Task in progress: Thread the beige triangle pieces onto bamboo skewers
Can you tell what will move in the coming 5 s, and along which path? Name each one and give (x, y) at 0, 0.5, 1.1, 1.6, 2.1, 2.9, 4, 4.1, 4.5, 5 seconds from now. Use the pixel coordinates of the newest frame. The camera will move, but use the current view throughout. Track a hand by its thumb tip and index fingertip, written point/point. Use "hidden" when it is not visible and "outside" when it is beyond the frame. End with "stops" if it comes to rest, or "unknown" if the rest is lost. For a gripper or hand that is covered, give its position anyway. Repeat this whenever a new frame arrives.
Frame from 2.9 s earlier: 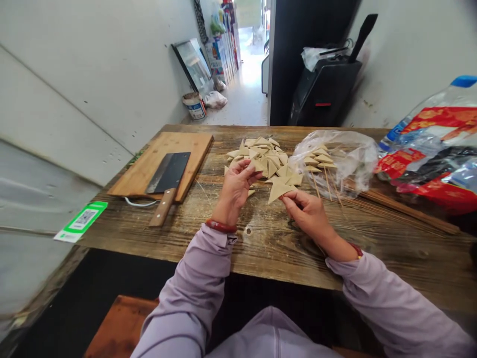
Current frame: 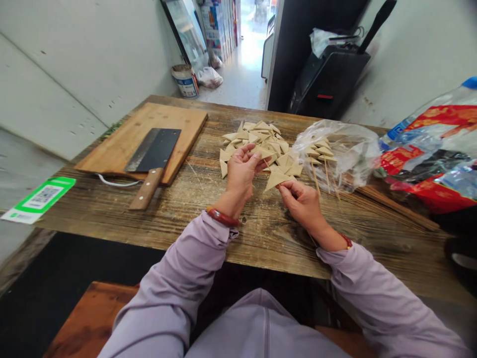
beige triangle piece: (264, 152) (263, 152) (264, 158) (268, 160) stops
left hand: (263, 152)/(254, 147) (261, 146)/(263, 151) (267, 149)/(263, 163) (272, 152)/(267, 166) (274, 154)/(269, 169) (275, 153)/(269, 169) (275, 152)/(267, 167) (275, 152)/(266, 167) (277, 152)/(267, 168) (266, 148)/(268, 158)

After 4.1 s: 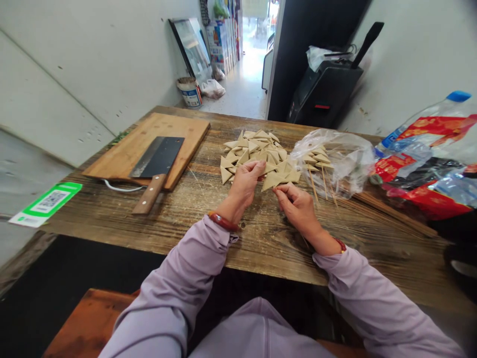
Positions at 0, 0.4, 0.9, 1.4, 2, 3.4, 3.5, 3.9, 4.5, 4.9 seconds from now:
bamboo skewer with beige triangles: (275, 182) (275, 182) (276, 181) (285, 179) (282, 179) (277, 182) (278, 183) (279, 181) (289, 177) (288, 178)
beige triangle piece: (268, 168) (269, 167) (267, 169) (280, 173) (278, 174) (270, 168) (271, 169) (272, 170) (285, 167) (284, 166)
left hand: (272, 160)/(265, 173) (274, 160)/(266, 175) (264, 156)/(267, 165) (284, 173)/(278, 177) (280, 170)/(275, 172) (272, 161)/(266, 172) (274, 162)/(267, 174) (273, 161)/(270, 171) (246, 168)/(247, 170) (242, 179)/(239, 176)
right hand: (276, 191)/(273, 195) (277, 191)/(274, 196) (278, 190)/(276, 195) (281, 186)/(278, 191) (280, 189)/(277, 193) (277, 192)/(276, 198) (278, 191)/(276, 198) (280, 190)/(277, 194) (293, 182)/(290, 185) (291, 184)/(288, 187)

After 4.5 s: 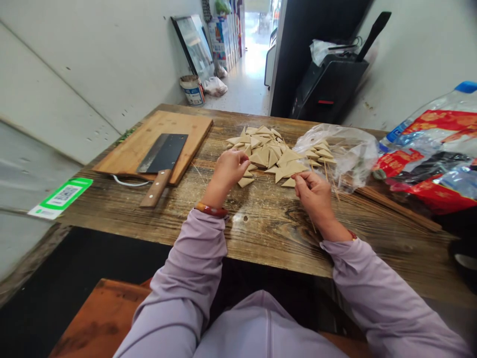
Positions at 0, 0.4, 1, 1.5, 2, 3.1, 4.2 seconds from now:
bamboo skewer with beige triangles: (291, 171) (290, 172) (289, 172) (281, 181) stops
beige triangle piece: (287, 161) (286, 160) (285, 161) (271, 171) stops
beige triangle piece: hidden (235, 161) (244, 158) (255, 153) (255, 152) (257, 154) (260, 160)
left hand: (249, 162)/(250, 165) (245, 174)/(241, 171) (249, 171)/(248, 169) (257, 157)/(252, 152) (256, 153)/(253, 152) (259, 155)/(254, 154) (262, 152)/(261, 159)
right hand: (295, 176)/(292, 179) (293, 178)/(290, 181) (292, 179)/(289, 182) (283, 189)/(280, 193) stops

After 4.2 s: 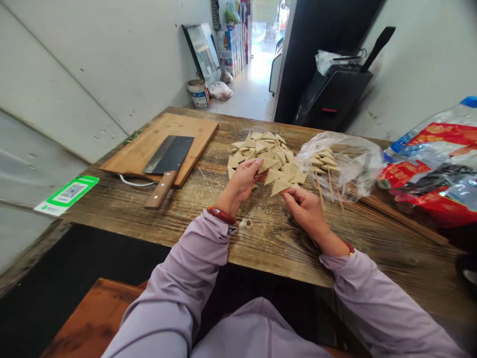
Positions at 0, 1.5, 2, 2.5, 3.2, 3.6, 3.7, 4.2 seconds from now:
bamboo skewer with beige triangles: (282, 186) (279, 183) (277, 182) (277, 182) (279, 180) (278, 181) (276, 178) (287, 176)
beige triangle piece: (274, 177) (270, 174) (270, 174) (270, 174) (274, 173) (273, 172) (271, 169) (283, 169)
beige triangle piece: (265, 165) (264, 163) (265, 162) (265, 162) (267, 163) (266, 162) (263, 158) (277, 162)
right hand: (285, 195)/(282, 200) (280, 193)/(279, 200) (278, 192)/(277, 199) (278, 191)/(278, 199) (280, 189)/(279, 196) (280, 193)/(276, 195) (281, 193)/(278, 194) (291, 189)/(286, 190)

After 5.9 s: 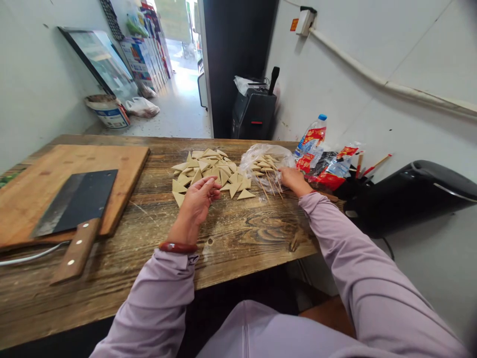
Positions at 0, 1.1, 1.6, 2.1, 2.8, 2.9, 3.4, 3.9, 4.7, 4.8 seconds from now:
thin bamboo skewer: hidden (289, 193) (284, 202) (278, 210) (257, 191) (257, 189) (258, 194) (244, 202) (238, 206) (238, 205)
left hand: (216, 179)/(216, 178) (214, 177)/(215, 178) (212, 178)/(213, 179) (211, 178)/(212, 178) (229, 191)/(228, 187) (232, 191)/(229, 187) (232, 191)/(227, 191) (222, 187)/(218, 185) stops
right hand: (283, 175)/(279, 173) (290, 201)/(287, 197) (292, 207)/(294, 210) (284, 216)/(282, 217) (252, 182)/(252, 181) (254, 181)/(254, 180) (253, 188)/(250, 186) (238, 206)/(229, 201) (235, 209)/(225, 203) (235, 210)/(224, 202)

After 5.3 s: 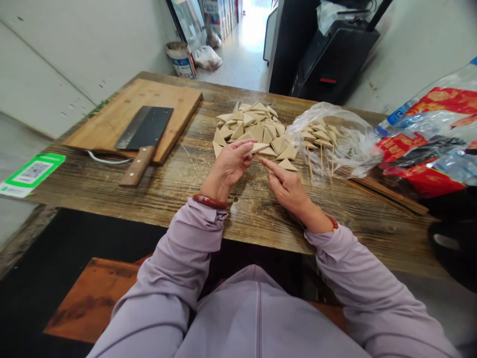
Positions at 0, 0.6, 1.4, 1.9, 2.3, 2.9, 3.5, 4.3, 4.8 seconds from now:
left hand: (257, 145)/(257, 143) (260, 148)/(259, 145) (260, 148)/(259, 145) (259, 147)/(258, 144) (259, 147)/(258, 144) (264, 148)/(261, 139) (267, 148)/(264, 142) (263, 139)/(257, 157) (265, 141)/(259, 159)
right hand: (268, 177)/(256, 161) (270, 177)/(257, 159) (271, 177)/(257, 158) (271, 177)/(258, 157) (271, 177)/(258, 158) (271, 173)/(262, 167) (272, 169)/(266, 169) (270, 171)/(265, 174) (270, 168)/(265, 173)

